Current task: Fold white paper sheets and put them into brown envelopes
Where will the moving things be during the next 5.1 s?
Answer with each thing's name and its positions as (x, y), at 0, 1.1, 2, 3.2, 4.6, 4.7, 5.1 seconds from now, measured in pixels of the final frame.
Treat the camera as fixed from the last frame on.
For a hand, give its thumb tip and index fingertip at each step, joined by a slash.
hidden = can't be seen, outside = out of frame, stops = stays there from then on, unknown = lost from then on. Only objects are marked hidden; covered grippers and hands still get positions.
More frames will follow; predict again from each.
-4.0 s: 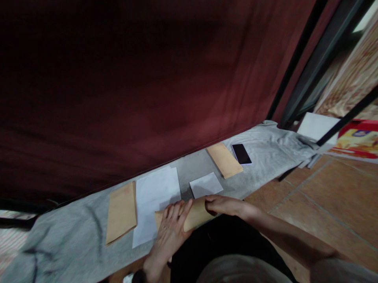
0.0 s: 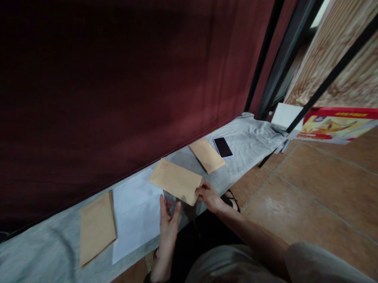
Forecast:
left hand: (176, 202)/(162, 195) (186, 196)/(184, 195) (176, 197)/(174, 190) (189, 173)/(187, 164) (202, 208)/(196, 195) stops
right hand: (195, 191)/(194, 186) (197, 191)/(196, 188) (197, 196)/(191, 191) (197, 196)/(190, 191) (185, 193)/(177, 191) (180, 191)/(173, 187) (174, 177)/(170, 171)

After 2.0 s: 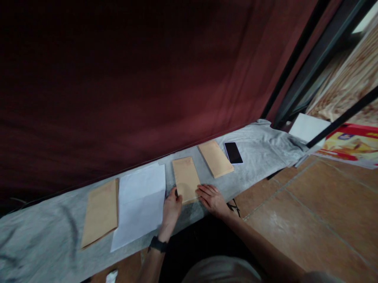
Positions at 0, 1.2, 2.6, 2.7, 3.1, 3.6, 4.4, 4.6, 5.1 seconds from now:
left hand: (179, 196)/(178, 188) (195, 173)/(195, 164) (204, 212)/(200, 198) (205, 213)/(200, 198) (205, 213)/(201, 196) (206, 214)/(200, 197) (200, 213)/(197, 198) (197, 215)/(193, 201) (204, 203)/(202, 189)
right hand: (201, 199)/(195, 192) (201, 199)/(194, 192) (189, 194)/(182, 190) (184, 191)/(177, 186) (180, 175)/(176, 169) (186, 189)/(181, 182) (203, 208)/(196, 196) (206, 209)/(198, 197) (207, 207)/(200, 196)

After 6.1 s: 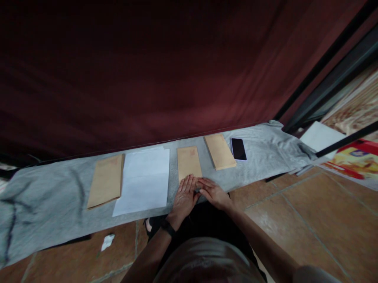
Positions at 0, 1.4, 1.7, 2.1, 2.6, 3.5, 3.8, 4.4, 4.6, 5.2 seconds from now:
left hand: (198, 193)/(196, 179) (202, 192)/(197, 177) (201, 194)/(197, 178) (199, 195)/(193, 179) (191, 197)/(188, 183) (183, 191)/(187, 186) (183, 190)/(187, 186) (183, 191)/(186, 185) (182, 193)/(186, 186) (184, 184)/(178, 173)
right hand: (201, 192)/(195, 183) (201, 194)/(196, 184) (201, 194)/(196, 184) (202, 195)/(197, 184) (206, 194)/(201, 184) (202, 182)/(200, 182) (202, 182)/(201, 182) (195, 196)/(192, 184) (200, 193)/(196, 183) (198, 189)/(196, 183)

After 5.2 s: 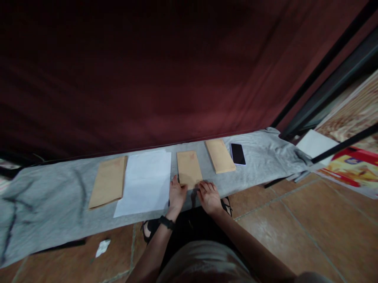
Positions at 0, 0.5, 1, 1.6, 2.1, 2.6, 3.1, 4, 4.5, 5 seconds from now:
left hand: (185, 187)/(179, 176) (191, 174)/(189, 169) (193, 186)/(191, 177) (193, 183)/(194, 175) (197, 161)/(197, 153) (199, 169)/(202, 161) (202, 184)/(206, 174) (199, 202)/(201, 188) (196, 207)/(194, 191) (194, 208)/(193, 192)
right hand: (199, 191)/(197, 186) (201, 180)/(200, 183) (198, 186)/(196, 192) (200, 197)/(196, 184) (199, 197)/(196, 183) (202, 195)/(202, 179) (200, 196)/(202, 181) (200, 198)/(197, 184) (206, 198)/(203, 186) (194, 194)/(190, 184)

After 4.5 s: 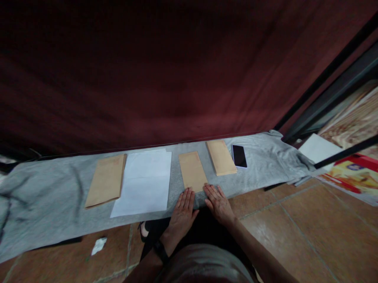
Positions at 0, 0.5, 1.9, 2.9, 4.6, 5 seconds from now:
brown envelope: (193, 171) (193, 171) (191, 171) (193, 172) (206, 159) (223, 155)
right hand: (206, 201)/(203, 188) (194, 196)/(190, 186) (186, 184)/(183, 174) (208, 187)/(206, 179) (215, 177)/(217, 179) (230, 168)/(231, 173)

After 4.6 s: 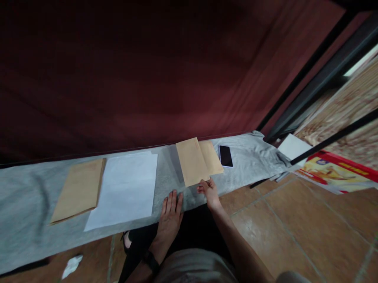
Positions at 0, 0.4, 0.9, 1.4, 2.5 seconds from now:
brown envelope: (193, 161) (209, 156) (209, 158) stops
left hand: (179, 211)/(181, 194) (180, 210)/(181, 195) (178, 211)/(181, 195) (177, 212)/(181, 195) (143, 218)/(138, 204)
right hand: (202, 179)/(204, 180) (216, 169)/(218, 173) (216, 168)/(217, 173) (217, 168)/(217, 172) (210, 180)/(208, 181)

